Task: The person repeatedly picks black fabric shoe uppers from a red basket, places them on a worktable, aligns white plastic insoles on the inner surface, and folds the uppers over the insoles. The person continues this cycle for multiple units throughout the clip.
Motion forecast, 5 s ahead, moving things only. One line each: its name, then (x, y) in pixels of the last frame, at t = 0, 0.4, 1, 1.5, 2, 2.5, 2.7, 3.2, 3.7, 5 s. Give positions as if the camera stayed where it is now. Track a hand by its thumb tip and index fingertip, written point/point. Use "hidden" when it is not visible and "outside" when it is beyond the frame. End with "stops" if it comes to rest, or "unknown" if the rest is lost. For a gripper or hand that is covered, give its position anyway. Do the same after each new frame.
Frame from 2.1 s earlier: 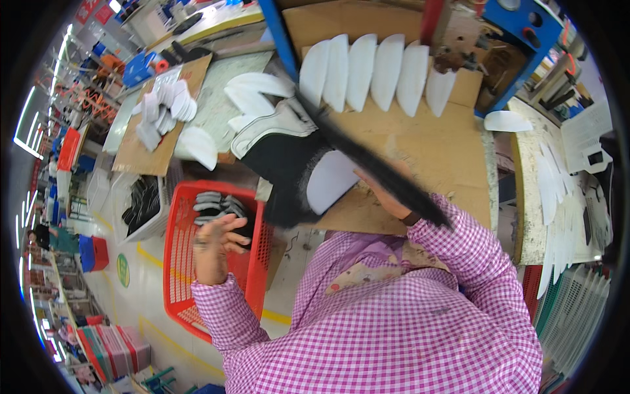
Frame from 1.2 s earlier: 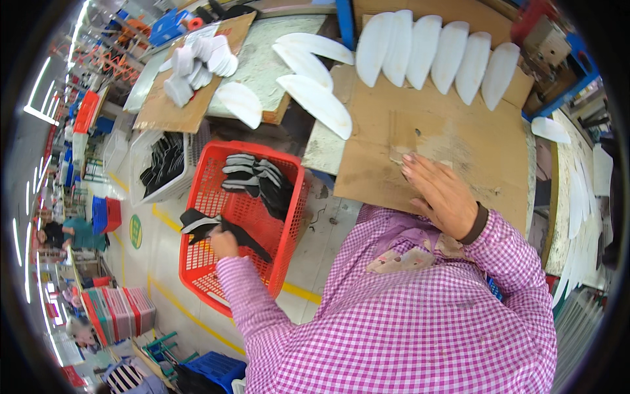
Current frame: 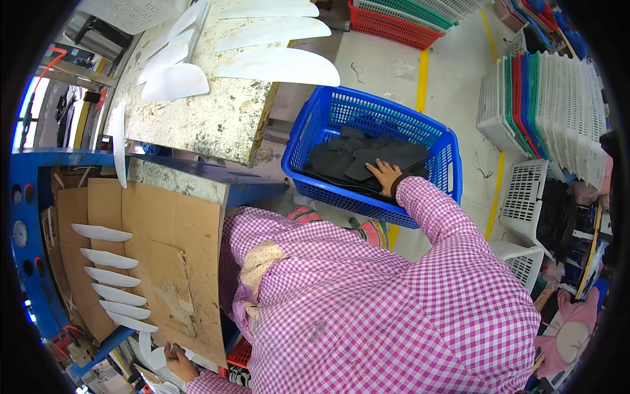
stack of black shoe uppers: (384, 163) (382, 163) (367, 153) (486, 78) (153, 227) (188, 291) (190, 299) (182, 284) stops
stack of black shoe uppers: hidden hidden hidden hidden hidden hidden hidden (353, 164) (352, 161) (343, 183)
left hand: (174, 345)/(167, 342) (177, 345)/(170, 341) (177, 338)/(168, 332) (167, 319)/(158, 307) (161, 332)/(154, 302) (169, 346)/(165, 343) (204, 346)/(171, 339) (239, 326)/(202, 308) (213, 330)/(194, 314) (204, 327)/(189, 313)
right hand: (378, 197)/(366, 163) (374, 200)/(359, 170) (398, 152)/(381, 137) (498, 98)/(505, 80) (124, 298)/(101, 243) (197, 304)/(200, 286) (245, 260)/(244, 250) (370, 160)/(371, 148) (374, 177)/(372, 165) (365, 193)/(366, 187)

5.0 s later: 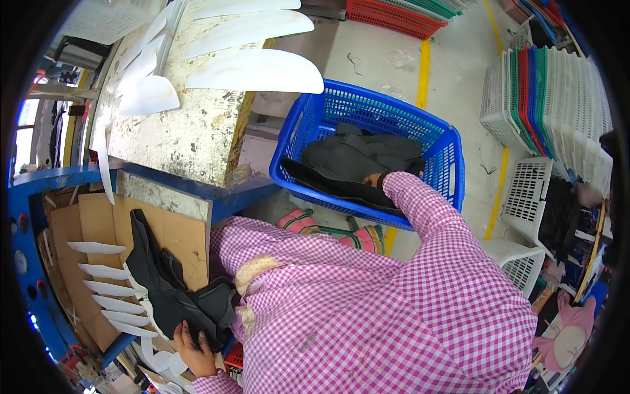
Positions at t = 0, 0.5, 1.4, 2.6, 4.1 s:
stack of black shoe uppers: (340, 182) (351, 173) (349, 174) (438, 107) (172, 341)
right hand: (362, 192)/(364, 185) (377, 173)/(380, 154) (374, 172)/(366, 145) (464, 130)/(471, 117) (158, 236)/(159, 231)

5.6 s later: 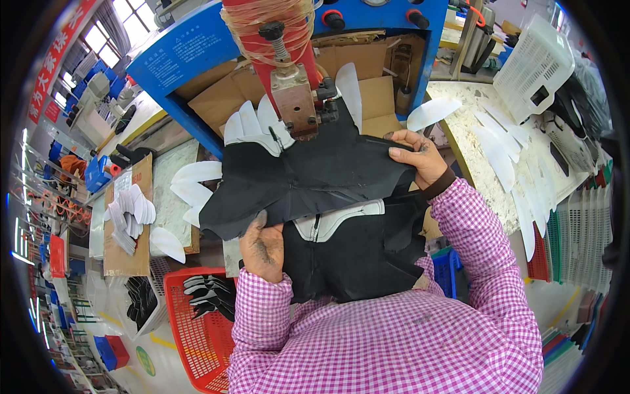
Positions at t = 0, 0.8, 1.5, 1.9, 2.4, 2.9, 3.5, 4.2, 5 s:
black shoe upper with white trim: (305, 177) (277, 175) (342, 142) (355, 143) (346, 161) (283, 158) (308, 150) (357, 154) (327, 234)
left hand: (253, 213)/(249, 195) (195, 236)/(194, 219) (251, 174)/(248, 162) (276, 181)/(266, 164) (273, 204)/(261, 184) (206, 205)/(199, 191) (207, 190)/(203, 177) (269, 183)/(259, 164) (238, 266)/(242, 253)
right hand: (390, 151)/(388, 141) (357, 126)/(353, 119) (432, 135)/(430, 126) (447, 121)/(445, 113) (446, 133)/(444, 126) (382, 112)/(380, 106) (401, 111)/(399, 103) (469, 135)/(464, 125) (361, 138)/(364, 134)

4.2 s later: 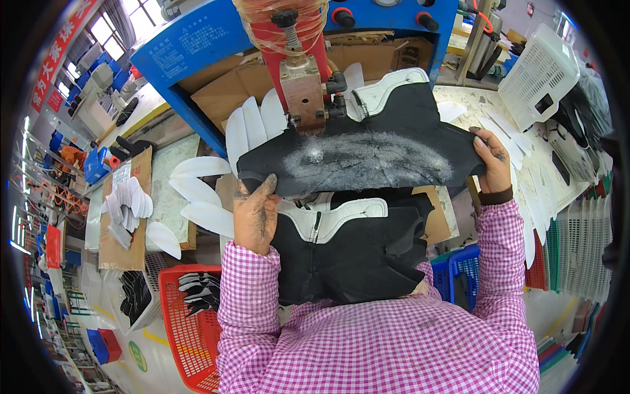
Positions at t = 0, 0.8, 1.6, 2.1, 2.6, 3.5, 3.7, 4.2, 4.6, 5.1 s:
black shoe upper with white trim: (364, 153) (327, 235) (360, 251) (360, 251) (360, 251) (310, 247) (307, 248) (289, 241) (282, 241) (281, 241)
white half-moon plastic insole: (353, 79) (353, 102) (452, 162) (325, 230) (331, 303) (352, 256) (354, 256) (289, 271) (270, 273) (266, 274)
left hand: (270, 180)/(261, 161) (234, 265)/(239, 251) (372, 213)/(346, 165) (290, 207)/(291, 182) (334, 262)/(343, 220) (306, 273)/(303, 259) (321, 269)/(307, 251) (330, 263)/(308, 255) stops
right hand: (474, 139)/(470, 129) (365, 140)/(367, 135) (465, 222)/(466, 213) (405, 265)/(403, 251) (387, 257)/(384, 252) (394, 240)/(396, 236) (402, 237)/(404, 232) (374, 251)/(364, 245) (358, 262)/(352, 252) (357, 271)/(351, 260)

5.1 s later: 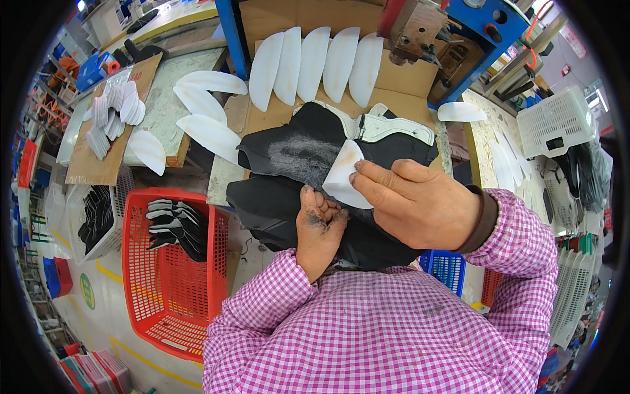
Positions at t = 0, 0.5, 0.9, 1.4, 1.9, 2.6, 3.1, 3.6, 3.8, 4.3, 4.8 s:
black shoe upper with white trim: (320, 163) (328, 156) (325, 145) (341, 142) (360, 146) (335, 173) (339, 166) (351, 170) (345, 161) (467, 171) (473, 163)
white half-moon plastic insole: (345, 175) (351, 176) (348, 177) (334, 170) (327, 177) (334, 198) (321, 191) (331, 190) (333, 189) (439, 190) (441, 185)
left hand: (344, 211)/(327, 192) (341, 191)/(340, 171) (344, 185)/(341, 171) (321, 159)/(318, 152) (305, 163)/(303, 148) (307, 196)/(303, 193) (310, 197)/(303, 174) (315, 202)/(314, 175) (272, 201)/(261, 182) (396, 209)/(392, 195) (406, 203)/(405, 187)
right hand: (391, 217)/(389, 203) (391, 211)/(354, 181) (375, 201)/(322, 173) (403, 202)/(394, 192) (415, 207)/(420, 158) (394, 205)/(389, 170) (345, 228)/(334, 199) (347, 227)/(336, 202) (387, 265)/(389, 242) (445, 210)/(445, 185) (443, 192)/(450, 177)

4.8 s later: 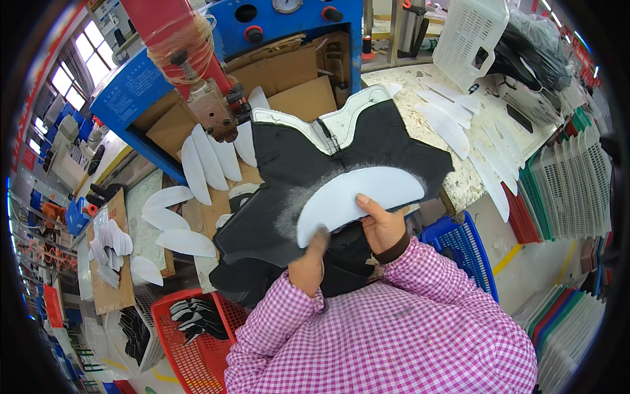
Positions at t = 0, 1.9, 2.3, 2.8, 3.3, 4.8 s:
black shoe upper with white trim: (340, 172) (181, 369) (213, 352) (210, 341) (197, 336) (197, 336)
black shoe upper with white trim: (330, 266) (330, 266) (330, 266) (298, 258) (283, 243) (289, 190)
left hand: (326, 231)/(322, 217) outside/(155, 384) (219, 351)/(211, 350) (208, 342)/(202, 341) (240, 292)/(231, 270) (206, 230)/(200, 216)
right hand: (363, 200)/(367, 179) (228, 287)/(183, 304) (293, 234)/(253, 225) (297, 254)/(283, 237) (299, 222)/(285, 191) (356, 131)/(354, 127)

